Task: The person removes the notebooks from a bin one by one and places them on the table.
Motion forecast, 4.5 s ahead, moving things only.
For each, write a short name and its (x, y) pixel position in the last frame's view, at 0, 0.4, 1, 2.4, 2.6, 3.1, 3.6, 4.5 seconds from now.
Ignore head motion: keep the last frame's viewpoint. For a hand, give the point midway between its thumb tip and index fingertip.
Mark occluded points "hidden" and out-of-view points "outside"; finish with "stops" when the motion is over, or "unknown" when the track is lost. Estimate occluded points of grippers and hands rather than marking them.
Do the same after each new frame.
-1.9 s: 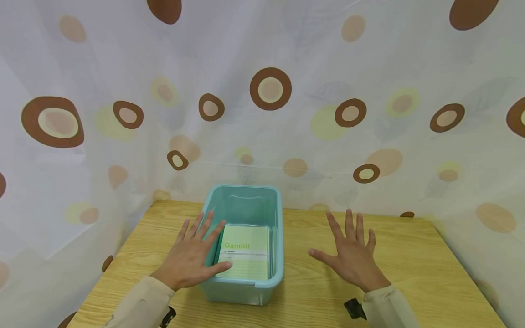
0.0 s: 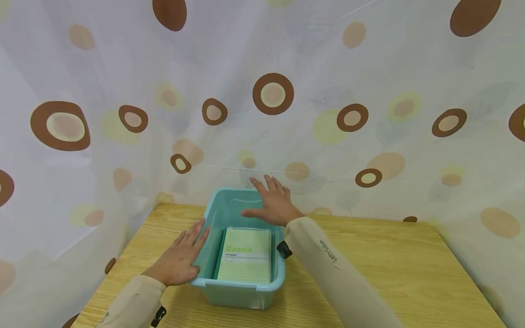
right hand: (254, 194) (242, 200) (235, 212) (237, 241) (238, 238) (234, 229) (232, 224) (230, 221)

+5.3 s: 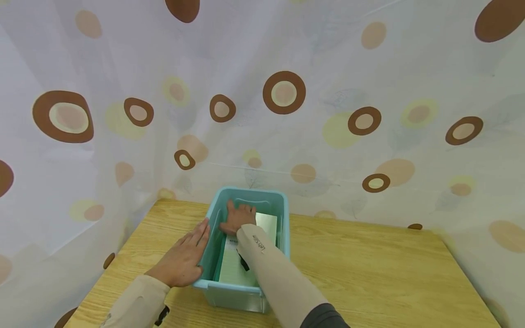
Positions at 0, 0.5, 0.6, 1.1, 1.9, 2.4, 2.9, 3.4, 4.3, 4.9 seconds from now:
light green Gambit notebook: (249, 250) (250, 235) (252, 229) (264, 206) (348, 223) (340, 244) (332, 254) (327, 256) stops
right hand: (233, 214) (236, 193) (237, 189) (250, 155) (333, 174) (323, 201) (312, 215) (305, 221) (304, 222) (302, 217)

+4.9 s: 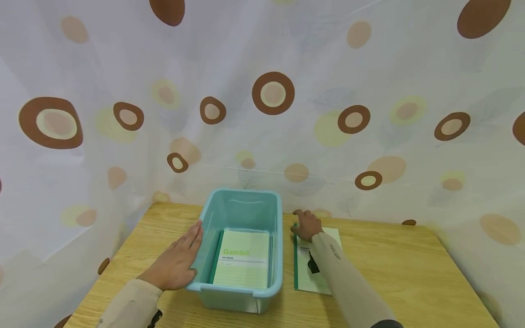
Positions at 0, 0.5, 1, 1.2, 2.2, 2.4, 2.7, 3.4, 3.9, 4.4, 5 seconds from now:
right hand: (297, 217) (285, 180) (246, 187) (238, 195) (228, 231) (228, 236) (228, 235) (227, 230) (227, 228) (228, 226) (229, 220)

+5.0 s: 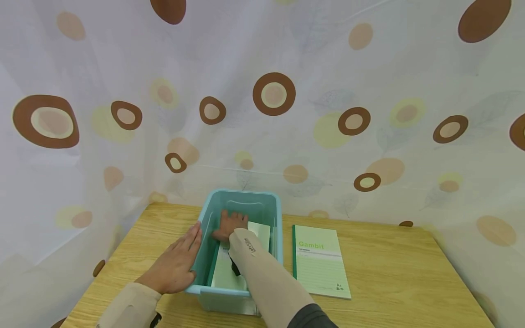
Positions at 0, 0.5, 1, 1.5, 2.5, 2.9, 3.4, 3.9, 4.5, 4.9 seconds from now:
light green Gambit notebook: (240, 256) (241, 248) (246, 226) (282, 206) (389, 250) (391, 263) (384, 267) (380, 267) stops
right hand: (227, 221) (227, 210) (233, 184) (270, 154) (364, 207) (362, 223) (354, 228) (349, 230) (349, 228) (339, 215)

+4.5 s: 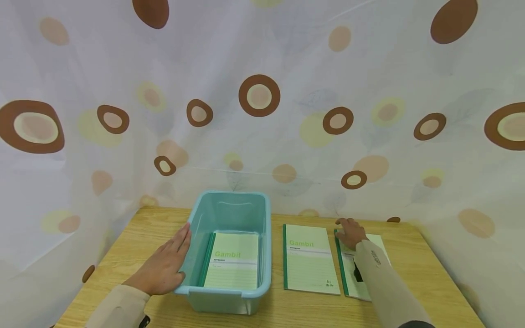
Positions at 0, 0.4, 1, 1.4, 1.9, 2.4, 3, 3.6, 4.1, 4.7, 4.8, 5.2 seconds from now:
right hand: (339, 226) (328, 213) (281, 188) (235, 194) (222, 200) (219, 211) (219, 228) (220, 233) (217, 233) stops

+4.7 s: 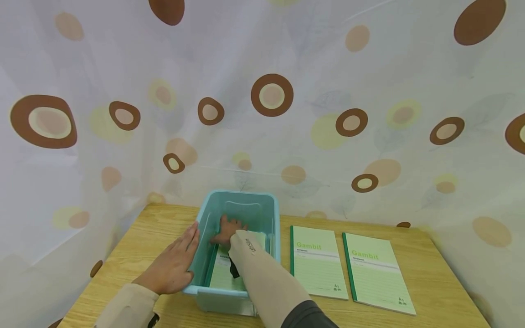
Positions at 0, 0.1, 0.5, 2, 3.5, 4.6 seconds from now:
light green Gambit notebook: (237, 261) (237, 260) (237, 260) (236, 254) (292, 227) (334, 294)
right hand: (224, 229) (224, 229) (225, 229) (225, 212) (282, 167) (310, 250)

